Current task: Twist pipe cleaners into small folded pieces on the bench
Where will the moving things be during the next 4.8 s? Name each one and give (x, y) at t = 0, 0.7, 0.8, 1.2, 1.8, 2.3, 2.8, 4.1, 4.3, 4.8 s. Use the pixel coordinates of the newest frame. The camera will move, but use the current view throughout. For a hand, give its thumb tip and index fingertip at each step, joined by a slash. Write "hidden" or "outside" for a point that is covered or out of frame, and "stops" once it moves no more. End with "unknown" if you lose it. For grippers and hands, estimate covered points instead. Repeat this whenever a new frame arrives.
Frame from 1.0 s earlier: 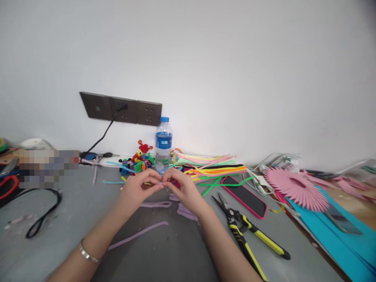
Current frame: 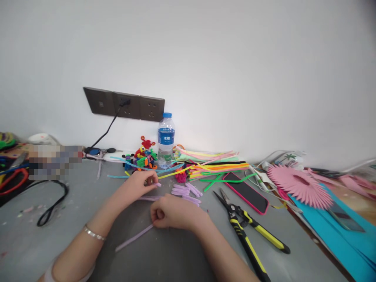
small folded lilac pipe cleaner: (159, 185) (167, 186) (166, 186) (166, 179) (166, 177) (166, 179) (167, 179) (171, 193) stops
lilac pipe cleaner: (140, 234) (186, 159) (184, 161) (182, 164) (182, 164) (183, 168) (183, 168) (187, 176) (187, 176) (183, 175)
left hand: (158, 185)/(156, 185) (169, 186)/(165, 187) (169, 186)/(164, 187) (167, 179)/(163, 179) (166, 178)/(164, 178) (167, 179)/(164, 176) (167, 180)/(165, 179) (171, 192)/(170, 193) (171, 192)/(170, 192) (171, 193)/(170, 189)
right hand: (158, 224)/(156, 226) (179, 163)/(179, 166) (177, 164)/(179, 167) (175, 166)/(176, 168) (174, 168)/(176, 169) (169, 174)/(169, 177) (169, 174)/(169, 177) (176, 192)/(175, 191) stops

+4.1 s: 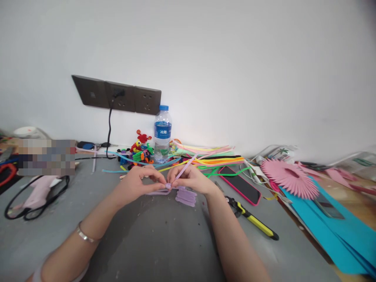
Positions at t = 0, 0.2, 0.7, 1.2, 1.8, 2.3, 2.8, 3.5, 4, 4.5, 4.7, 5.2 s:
small folded lilac pipe cleaner: (167, 186) (168, 187) (167, 187) (154, 184) stops
lilac pipe cleaner: (183, 170) (183, 169) (179, 169) (186, 169) (178, 164) (174, 163) (178, 160) (180, 178) (176, 162) (173, 167) (173, 164) (171, 162)
left hand: (167, 186)/(166, 187) (167, 186)/(166, 186) (167, 187)/(166, 183) (160, 167)/(159, 173) (165, 177)/(161, 184) (165, 176)/(162, 182) (160, 172)/(162, 176) (159, 164)/(158, 167) (165, 169)/(163, 176) (171, 188)/(169, 193) (168, 182)/(168, 185) (165, 178)/(165, 185)
right hand: (173, 186)/(171, 185) (172, 186)/(171, 186) (172, 186)/(172, 186) (165, 174)/(168, 173) (167, 177)/(168, 175) (165, 174)/(166, 175) (164, 169)/(166, 173) (159, 170)/(160, 172) (163, 174)/(165, 173) (170, 188)/(168, 184) (166, 181)/(167, 180) (165, 174)/(167, 176)

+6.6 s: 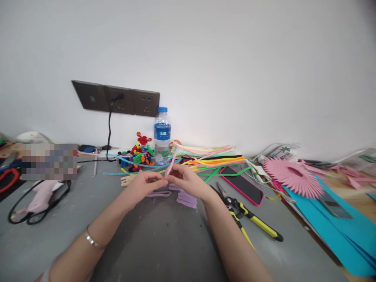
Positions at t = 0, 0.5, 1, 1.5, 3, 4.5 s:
lilac pipe cleaner: (171, 164) (177, 170) (179, 179) (173, 163) (174, 180) (167, 178)
left hand: (170, 180)/(166, 187) (165, 172)/(163, 178) (161, 167)/(161, 171) (162, 172)/(161, 175) (159, 166)/(155, 173) (170, 194)/(159, 200)
right hand: (165, 177)/(166, 180) (164, 173)/(166, 176) (162, 172)/(163, 175) (164, 169)/(164, 171) (161, 173)/(161, 178) (166, 184)/(166, 186)

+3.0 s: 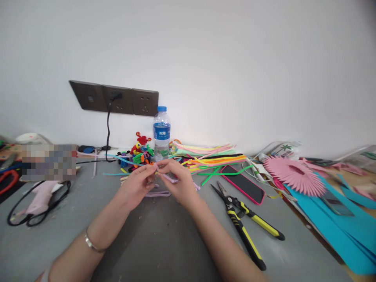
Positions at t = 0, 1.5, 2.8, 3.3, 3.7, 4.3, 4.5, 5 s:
lilac pipe cleaner: (173, 180) (167, 178) (161, 168) (166, 171) (168, 186) (165, 181) (165, 175) (160, 168)
left hand: (158, 166)/(154, 173) (170, 194)/(159, 200) (161, 167)/(163, 171) (164, 176)/(162, 182) (169, 192)/(163, 199) (168, 186)/(165, 192) (166, 180)/(163, 186) (160, 168)/(160, 170)
right hand: (160, 174)/(160, 178) (166, 184)/(166, 187) (162, 171)/(160, 172) (163, 175)/(164, 174) (167, 190)/(166, 189) (163, 180)/(166, 179) (164, 174)/(166, 175) (163, 171)/(164, 175)

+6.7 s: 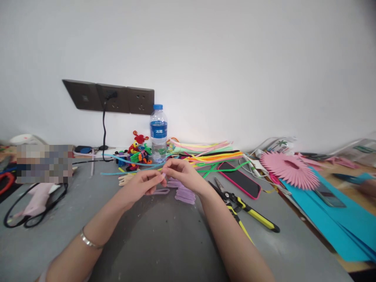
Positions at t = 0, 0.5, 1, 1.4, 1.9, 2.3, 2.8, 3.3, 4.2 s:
small folded lilac pipe cleaner: (153, 183) (153, 183) (153, 183) (153, 183) (153, 183) (153, 183) (153, 183) (155, 185) (156, 168)
lilac pipe cleaner: (163, 174) (162, 170) (164, 172) (163, 176) (160, 169) (157, 168) (158, 171) (163, 167) (159, 168)
left hand: (165, 175)/(164, 187) (164, 172)/(160, 184) (165, 172)/(163, 183) (165, 174)/(162, 185) (162, 169)/(164, 179) (158, 166)/(162, 179) (156, 173)/(156, 177) (153, 184)/(155, 185) (159, 168)/(157, 170)
right hand: (163, 170)/(164, 174) (163, 167)/(162, 175) (166, 166)/(165, 174) (165, 173)/(167, 176) (162, 170)/(162, 170) (160, 167)/(160, 169) (157, 174)/(158, 175) (164, 169)/(162, 166) (158, 169)/(159, 166)

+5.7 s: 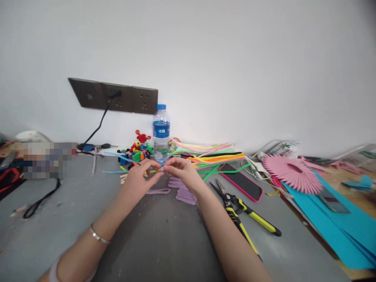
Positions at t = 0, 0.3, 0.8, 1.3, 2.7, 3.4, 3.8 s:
left hand: (161, 172)/(159, 170) (160, 171)/(159, 171) (162, 170)/(161, 172) (161, 167)/(160, 171) (160, 166)/(151, 168) (157, 170)/(158, 170) (160, 176)/(162, 166)
right hand: (164, 168)/(165, 167) (162, 168)/(164, 169) (162, 167)/(163, 169) (159, 170)/(157, 166) (159, 171)/(165, 170) (163, 170)/(168, 172) (159, 174)/(163, 173)

